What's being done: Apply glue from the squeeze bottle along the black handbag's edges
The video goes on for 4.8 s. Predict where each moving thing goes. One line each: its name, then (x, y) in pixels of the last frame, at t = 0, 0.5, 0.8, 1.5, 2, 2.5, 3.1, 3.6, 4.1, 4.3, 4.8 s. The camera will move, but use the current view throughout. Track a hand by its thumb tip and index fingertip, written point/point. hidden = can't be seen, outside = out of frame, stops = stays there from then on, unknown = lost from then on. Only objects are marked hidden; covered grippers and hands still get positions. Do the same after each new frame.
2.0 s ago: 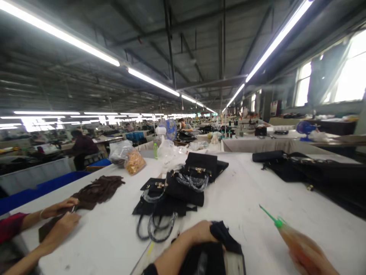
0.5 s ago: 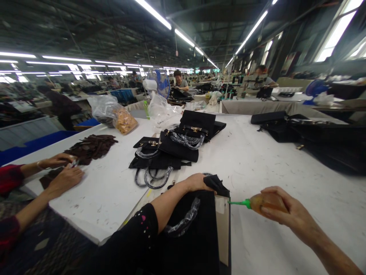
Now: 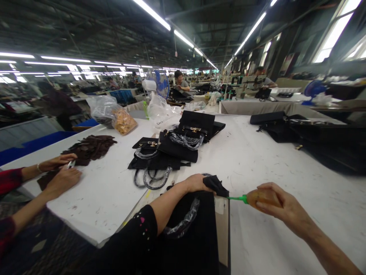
glue squeeze bottle with green nozzle: (263, 200) (262, 197) (263, 199) (267, 207) (271, 221) (273, 220) (276, 232) (275, 231) (284, 265) (284, 261) outside
right hand: (257, 199)/(258, 191) (256, 198)/(258, 189) (257, 200)/(258, 190) (262, 210)/(261, 199) (265, 221)/(262, 207) (268, 222)/(265, 208) (272, 234)/(268, 218) (274, 239)/(271, 222) (279, 269)/(270, 243) (282, 272)/(274, 246) outside/(275, 260)

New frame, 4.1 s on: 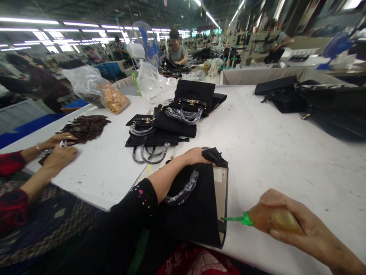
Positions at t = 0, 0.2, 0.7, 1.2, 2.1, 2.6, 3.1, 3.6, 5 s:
black handbag with beige side panels: (193, 199) (193, 199) (193, 199) (192, 198) (191, 190) (188, 199) (189, 201) (188, 205) (184, 211)
glue squeeze bottle with green nozzle: (274, 220) (274, 217) (276, 230) (278, 231) (265, 217) (267, 222) (265, 226) (262, 222) (265, 236)
left hand: (214, 166)/(211, 163) (214, 166)/(211, 163) (214, 165)/(211, 162) (214, 166)/(211, 162) (206, 158)/(208, 154) (204, 163)/(208, 163) (204, 164)/(207, 163) (203, 167)/(207, 166) (195, 177)/(204, 173)
right hand: (269, 223)/(263, 204) (271, 225)/(267, 206) (273, 240)/(266, 217) (271, 235)/(268, 214) (257, 221)/(259, 206) (262, 227)/(264, 211) (258, 227)/(259, 212) (256, 223)/(258, 210) (260, 238)/(258, 221)

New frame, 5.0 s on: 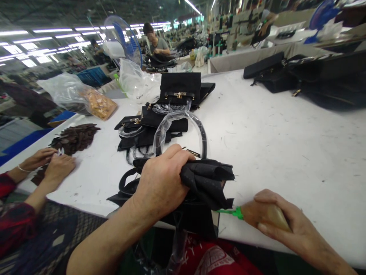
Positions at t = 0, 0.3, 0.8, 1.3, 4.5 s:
black handbag with beige side panels: (176, 205) (175, 207) (170, 219) (172, 226) (200, 201)
glue squeeze bottle with green nozzle: (263, 216) (263, 220) (264, 228) (266, 234) hidden
left hand: (185, 169)/(194, 164) (184, 170)/(192, 166) (178, 185)/(189, 180) (176, 195)/(185, 190) (196, 178)/(208, 174)
right hand: (259, 218)/(256, 203) (259, 224)/(257, 207) (259, 230)/(256, 212) (261, 236)/(258, 216) unknown

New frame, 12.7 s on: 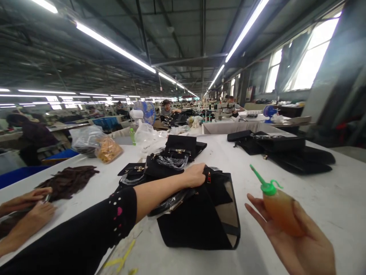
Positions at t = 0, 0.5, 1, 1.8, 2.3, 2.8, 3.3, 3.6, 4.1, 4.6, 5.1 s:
black handbag with beige side panels: (197, 210) (202, 226) (199, 227) (189, 250) (188, 249) stops
glue squeeze bottle with green nozzle: (281, 212) (244, 197) (250, 190) (274, 241) (259, 226) (258, 229) (260, 239) (258, 235) (260, 242) (266, 264) (267, 260)
left hand: (206, 177)/(207, 174) (219, 188)/(219, 184) (221, 198)/(223, 194) (213, 211)/(210, 211) stops
right hand: (290, 201)/(274, 191) (253, 187)/(240, 183) (256, 183)/(247, 178) (270, 238)/(270, 227) (256, 230)/(257, 217) (254, 230)/(255, 217) (256, 239)/(255, 226) (255, 240)/(254, 226) (258, 248)/(256, 233) (262, 264)/(257, 245) (266, 270)/(262, 250)

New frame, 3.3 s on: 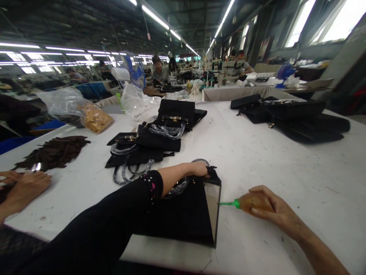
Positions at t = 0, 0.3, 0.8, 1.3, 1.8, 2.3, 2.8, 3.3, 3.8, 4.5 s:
glue squeeze bottle with green nozzle: (254, 203) (252, 200) (253, 206) (256, 223) (258, 220) (260, 232) (261, 245) (262, 246) (259, 240) (255, 221)
left hand: (208, 178)/(206, 178) (208, 179)/(206, 178) (209, 178)/(206, 178) (209, 179)/(206, 177) (209, 179)/(206, 178) (209, 178)/(207, 178) (209, 178)/(207, 178) (209, 178)/(207, 178) (209, 166)/(205, 167) (205, 190)/(205, 190)
right hand: (250, 204)/(250, 191) (249, 204)/(249, 192) (251, 211)/(250, 197) (252, 224)/(249, 207) (256, 228)/(253, 211) (258, 240)/(254, 220) (258, 247)/(253, 226) (259, 249)/(253, 227) (256, 247)/(251, 224) (251, 225)/(251, 209)

